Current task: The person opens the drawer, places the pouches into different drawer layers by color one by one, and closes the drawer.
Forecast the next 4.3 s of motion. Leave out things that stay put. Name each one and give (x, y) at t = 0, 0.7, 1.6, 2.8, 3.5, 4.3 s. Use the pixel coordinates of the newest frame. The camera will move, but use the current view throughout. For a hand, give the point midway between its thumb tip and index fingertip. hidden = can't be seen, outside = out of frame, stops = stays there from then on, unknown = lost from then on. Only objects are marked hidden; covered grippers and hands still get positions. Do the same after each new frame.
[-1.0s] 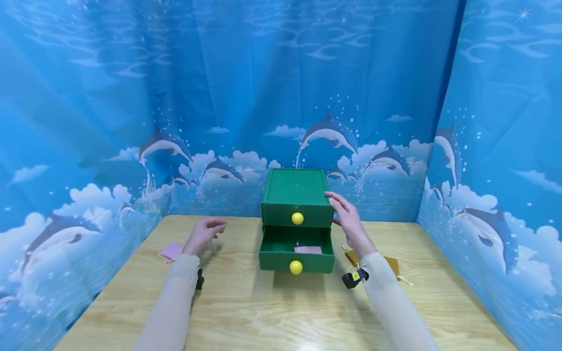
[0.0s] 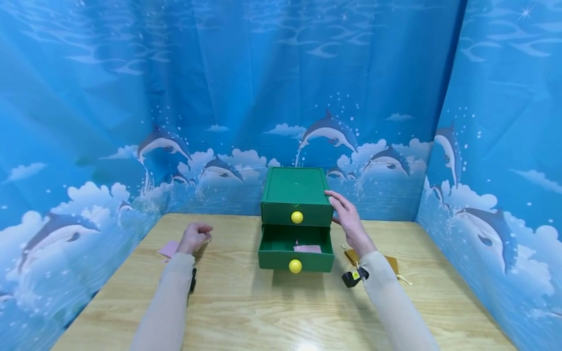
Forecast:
pink drawstring pouch: hidden (211, 241) (213, 253) (230, 237) (242, 227) (265, 226)
left hand: (209, 232) (212, 238) (222, 246) (236, 226) (244, 214) (264, 215)

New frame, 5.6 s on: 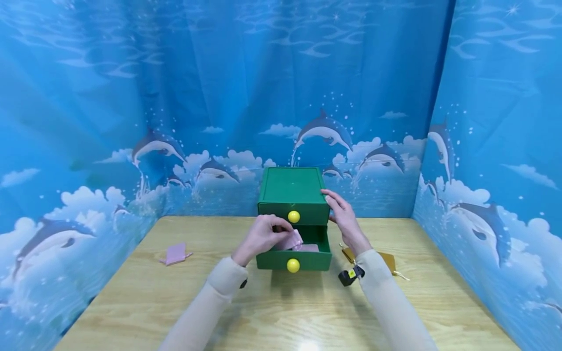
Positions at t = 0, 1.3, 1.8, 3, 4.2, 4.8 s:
left hand: (291, 235) (297, 237) (291, 233) (246, 229) (213, 236) (191, 233)

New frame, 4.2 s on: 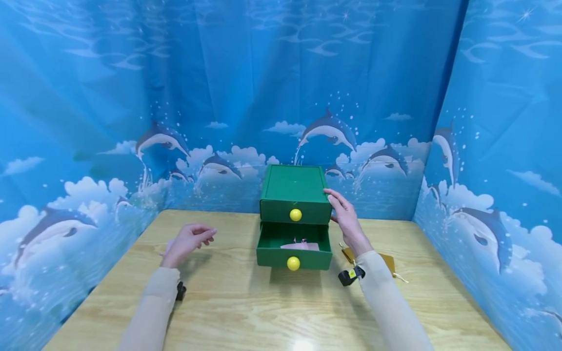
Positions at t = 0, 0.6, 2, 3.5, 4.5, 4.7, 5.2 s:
pink drawstring pouch: (170, 245) (170, 245) (177, 248) hidden (223, 223) (227, 221) (235, 219)
left hand: (214, 231) (192, 228) (172, 251) unknown

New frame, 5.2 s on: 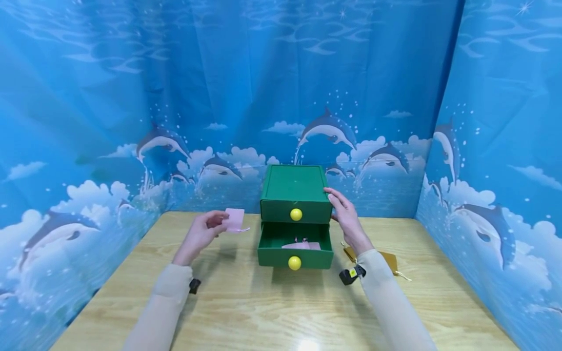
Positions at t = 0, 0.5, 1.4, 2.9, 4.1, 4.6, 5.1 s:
pink drawstring pouch: (234, 219) (241, 220) (250, 218) (279, 234) (280, 246) stops
left hand: (226, 220) (232, 218) (239, 214) (272, 227) (279, 233) (277, 230) (282, 241)

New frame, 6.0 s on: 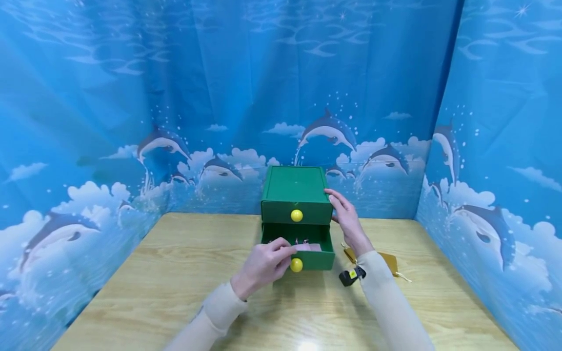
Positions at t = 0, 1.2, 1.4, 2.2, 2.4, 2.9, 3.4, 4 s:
green drawer with yellow knob: (299, 254) (299, 243) (299, 239) (297, 236) stops
left hand: (294, 256) (299, 249) (298, 245) (298, 240) (299, 239) (297, 238) (288, 232) (269, 210)

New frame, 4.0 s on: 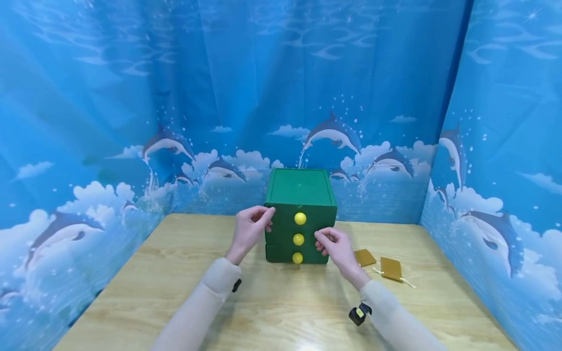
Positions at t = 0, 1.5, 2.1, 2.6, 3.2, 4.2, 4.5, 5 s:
green drawer with yellow knob: (298, 255) (297, 256) (295, 258) (294, 263) (294, 268) (298, 275) stops
left hand: (273, 212) (274, 195) stops
right hand: (314, 235) (295, 259) (295, 263) (294, 271) (294, 277) (295, 287) stops

